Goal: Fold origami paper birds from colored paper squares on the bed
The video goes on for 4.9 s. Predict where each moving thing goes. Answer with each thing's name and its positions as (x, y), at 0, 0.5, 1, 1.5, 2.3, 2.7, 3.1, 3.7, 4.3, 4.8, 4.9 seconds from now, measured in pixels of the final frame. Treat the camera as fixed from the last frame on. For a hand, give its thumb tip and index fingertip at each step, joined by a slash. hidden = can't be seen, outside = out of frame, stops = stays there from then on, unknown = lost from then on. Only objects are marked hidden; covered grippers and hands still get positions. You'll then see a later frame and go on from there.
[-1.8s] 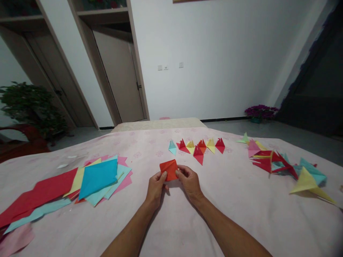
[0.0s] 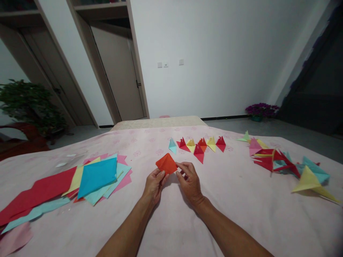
orange folded origami paper: (167, 164) (168, 164) (168, 165) (169, 165) (168, 167) (170, 167) (171, 166) (170, 168) (172, 171) stops
left hand: (167, 171)/(166, 167) (166, 169)/(166, 167) (165, 169)/(166, 167) (167, 171)/(167, 169) (172, 173)/(170, 169) (172, 175)/(171, 171) (173, 175)/(171, 170) (174, 173)/(173, 169) (176, 175)/(176, 170) (176, 175)/(176, 170) (174, 173)/(174, 170)
right hand: (179, 172)/(175, 164) (179, 174)/(175, 166) (179, 173)/(175, 170) (179, 172)/(175, 168) (178, 176)/(173, 170) (178, 174)/(173, 169) (177, 173)/(174, 167) (178, 171)/(179, 162) (179, 169)/(182, 159) stops

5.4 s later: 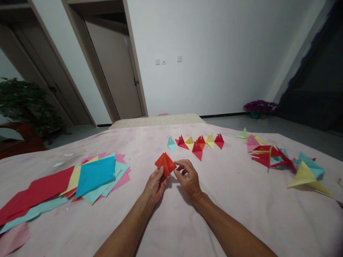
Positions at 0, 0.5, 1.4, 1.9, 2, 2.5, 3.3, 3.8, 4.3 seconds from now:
left hand: (164, 166)/(166, 165) (165, 167)/(167, 166) (165, 166)/(165, 166) (164, 166)/(166, 164) (164, 166)/(165, 163) (166, 167)/(168, 165) (167, 168)/(169, 168) (169, 169)/(170, 167) (171, 171)/(172, 167)
right hand: (176, 170)/(174, 164) (179, 170)/(174, 162) (180, 170)/(173, 162) (176, 173)/(172, 168) (175, 173)/(172, 168) (176, 170)/(173, 169) (176, 173)/(173, 171) (176, 168)/(174, 169) (176, 166)/(176, 163)

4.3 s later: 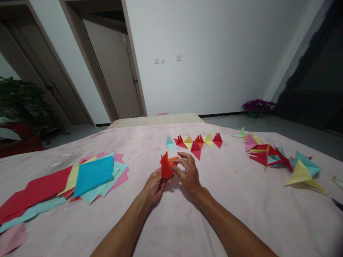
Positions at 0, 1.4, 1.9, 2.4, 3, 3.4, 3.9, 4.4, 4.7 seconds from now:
left hand: (170, 170)/(170, 166) (170, 169)/(171, 168) (169, 169)/(167, 168) (174, 176)/(170, 165) (166, 167)/(166, 165) (165, 166)/(164, 167) (164, 166)/(166, 168) (166, 168)/(171, 171) (167, 169)/(171, 170)
right hand: (174, 165)/(174, 163) (172, 168)/(172, 163) (173, 168)/(171, 167) (173, 167)/(169, 166) (178, 166)/(175, 159) (177, 168)/(174, 165) (174, 174)/(171, 161) (175, 167)/(171, 157) (178, 169)/(171, 159)

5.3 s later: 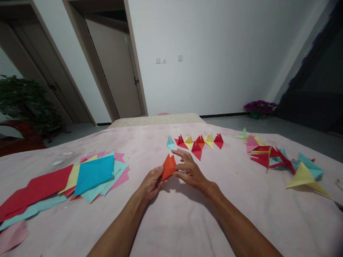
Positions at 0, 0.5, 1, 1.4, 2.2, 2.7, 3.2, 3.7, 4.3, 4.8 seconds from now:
right hand: (173, 174)/(173, 173) (173, 171)/(172, 172) (171, 168)/(174, 166) (173, 168)/(170, 167) (173, 169)/(172, 169) (175, 167)/(175, 159) (172, 167)/(174, 157) (169, 172)/(169, 163) (172, 169)/(169, 160) (175, 176)/(169, 168)

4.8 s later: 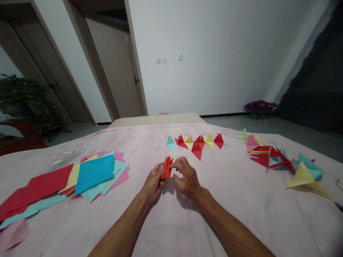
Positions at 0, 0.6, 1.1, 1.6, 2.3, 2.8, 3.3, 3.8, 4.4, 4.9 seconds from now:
orange folded origami paper: (167, 168) (166, 167) (167, 167) (168, 165) (168, 165) (166, 165) (167, 166) (168, 169) (168, 169) (169, 176)
left hand: (165, 165)/(168, 164) (164, 164)/(166, 164) (166, 166)/(168, 163) (166, 167)/(166, 164) (168, 169)/(168, 162) stops
right hand: (175, 175)/(169, 168) (171, 169)/(170, 173) (171, 167)/(172, 170) (176, 169)/(171, 168) (174, 170)/(171, 170) stops

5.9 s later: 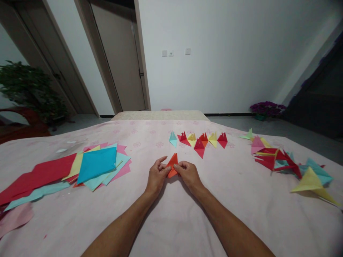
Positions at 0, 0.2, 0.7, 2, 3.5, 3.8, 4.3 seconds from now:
orange folded origami paper: (173, 165) (174, 168) (177, 172) (167, 164) (172, 164) stops
left hand: (172, 166)/(167, 157) (174, 169)/(171, 161) (179, 177)/(176, 176) (170, 167)/(171, 167) (173, 166)/(169, 168) (173, 166)/(168, 168) (172, 166)/(171, 166)

